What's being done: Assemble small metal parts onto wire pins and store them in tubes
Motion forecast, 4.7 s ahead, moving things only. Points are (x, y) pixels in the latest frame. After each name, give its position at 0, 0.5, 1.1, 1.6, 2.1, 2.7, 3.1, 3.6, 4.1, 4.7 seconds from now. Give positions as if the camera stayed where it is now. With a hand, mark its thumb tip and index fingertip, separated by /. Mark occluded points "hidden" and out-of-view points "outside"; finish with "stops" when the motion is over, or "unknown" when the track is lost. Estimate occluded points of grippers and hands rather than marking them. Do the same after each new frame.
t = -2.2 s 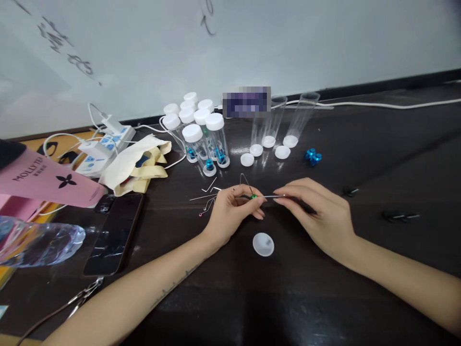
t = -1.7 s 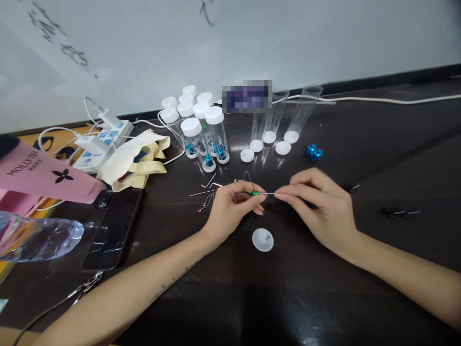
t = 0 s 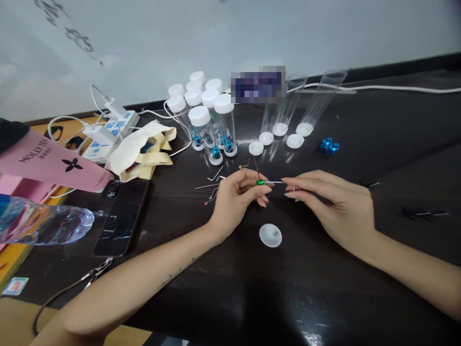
green metal part with bent wire pin: (260, 182) (261, 184) (262, 187) (263, 189) (265, 190) (263, 190) (261, 187) (265, 193) stops
small silver hex key: (277, 182) (278, 187) (279, 188) (279, 190) (280, 190) (283, 191) (278, 188) (281, 194) stops
left hand: (274, 187)/(268, 185) (274, 187)/(271, 186) (276, 190)/(275, 191) (280, 194)/(276, 192) (281, 195)/(276, 196) (278, 193)/(275, 194) (276, 191)/(273, 193) (281, 197)/(276, 199) (279, 193)/(275, 191) (279, 195)/(276, 193)
right hand: (292, 189)/(281, 183) (294, 189)/(282, 190) (289, 190)/(279, 186) (297, 192)/(282, 192) (297, 193)/(281, 192) (285, 195)/(278, 183) (293, 195)/(277, 183) (290, 194)/(279, 190) (295, 191)/(282, 191) (291, 193)/(281, 193)

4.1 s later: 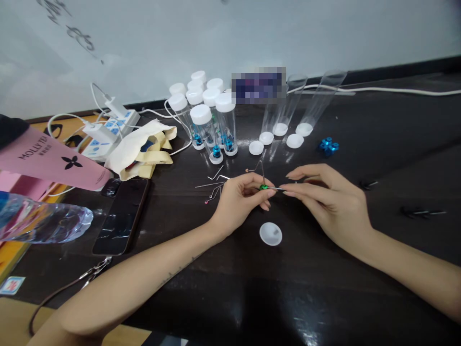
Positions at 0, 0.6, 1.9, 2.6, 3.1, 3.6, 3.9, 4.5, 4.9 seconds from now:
right hand: (295, 190)/(282, 190) (291, 192)/(281, 192) (290, 185)/(282, 183) (296, 188)/(282, 190) (290, 190)/(280, 181) (300, 187)/(281, 178) (295, 188)/(283, 184) (295, 190)/(283, 196) (288, 188)/(282, 196)

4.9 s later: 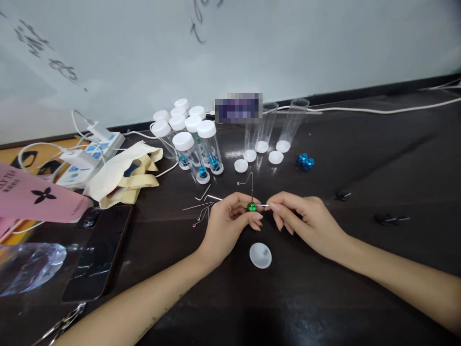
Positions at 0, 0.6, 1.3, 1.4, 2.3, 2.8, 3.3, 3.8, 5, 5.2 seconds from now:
green metal part with bent wire pin: (252, 207) (250, 206) (248, 200) (248, 200) (252, 205) (253, 205) (253, 207) (243, 197) (251, 201) (250, 200)
left hand: (264, 214)/(260, 206) (261, 210)/(257, 206) (254, 201)/(257, 196) (252, 200)/(256, 196) (260, 207)/(260, 204) (262, 208)/(262, 206) (263, 212)/(263, 206) (251, 200)/(251, 195) (258, 210)/(248, 198) (258, 208)/(253, 193)
right hand: (271, 206)/(267, 214) (270, 207)/(266, 216) (271, 201)/(269, 209) (271, 201)/(270, 209) (276, 208)/(269, 210) (277, 209)/(267, 211) (278, 213)/(266, 214) (271, 207)/(264, 202) (306, 199)/(308, 199) (280, 195)/(282, 200)

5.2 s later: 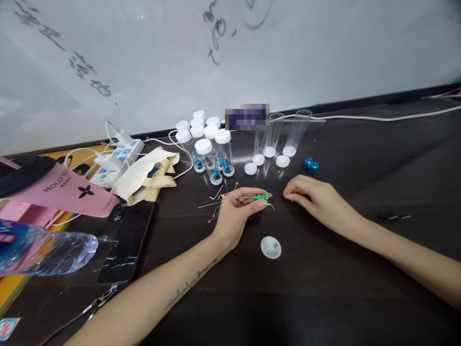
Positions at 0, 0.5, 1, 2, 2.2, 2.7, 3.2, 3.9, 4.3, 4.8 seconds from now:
black knob screw with metal pin: hidden (273, 195) (274, 183) (273, 193) (273, 194) (273, 195) (273, 194) (274, 196) stops
left hand: (269, 203)/(264, 191) (269, 204)/(263, 193) (269, 203)/(263, 195) (265, 199)/(262, 195) (265, 199)/(262, 195) (265, 200)/(263, 196) (268, 203)/(264, 196) (270, 208)/(263, 197) (270, 209)/(263, 199) (273, 211)/(265, 201)
right hand: (287, 194)/(289, 199) (273, 187)/(277, 197) (277, 187)/(262, 178) (275, 199)/(274, 193) (275, 201)/(275, 197) (275, 202)/(273, 197) (275, 201)/(272, 197) (273, 201)/(273, 195) (273, 199)/(274, 198) (275, 194)/(273, 194)

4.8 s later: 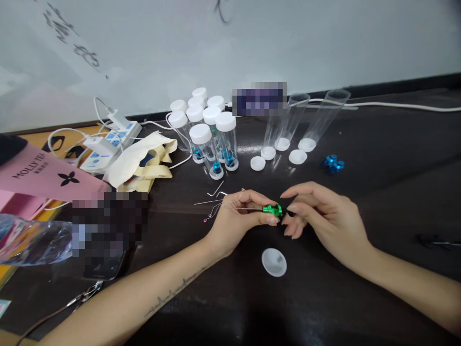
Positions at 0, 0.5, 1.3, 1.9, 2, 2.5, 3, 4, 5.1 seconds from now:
green metal part with bent wire pin: (272, 210) (268, 203) (262, 198) stops
black knob screw with metal pin: (285, 209) (286, 204) (279, 197) stops
left hand: (282, 222)/(273, 208) (277, 210)/(271, 200) (268, 202)/(265, 196) stops
right hand: (287, 201)/(283, 199) (296, 194)/(282, 188) (299, 196)/(278, 193) (297, 197)/(277, 197) (297, 197)/(277, 199) (304, 195)/(278, 192) stops

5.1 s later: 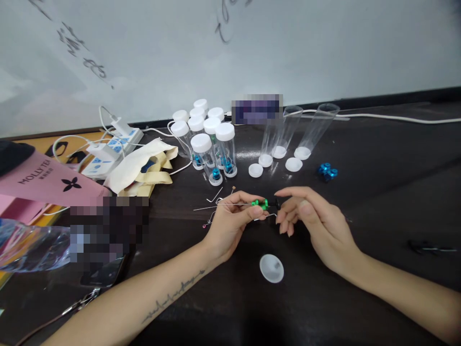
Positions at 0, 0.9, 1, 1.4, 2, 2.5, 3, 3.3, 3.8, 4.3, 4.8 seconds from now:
right hand: (299, 202)/(277, 198) (299, 203)/(278, 197) (300, 204)/(278, 199) (300, 204)/(277, 201) (300, 202)/(278, 202) (302, 200)/(279, 198) (301, 199)/(279, 197) (301, 199)/(277, 199) (285, 205)/(277, 202) (297, 199)/(277, 198) (297, 199)/(277, 199)

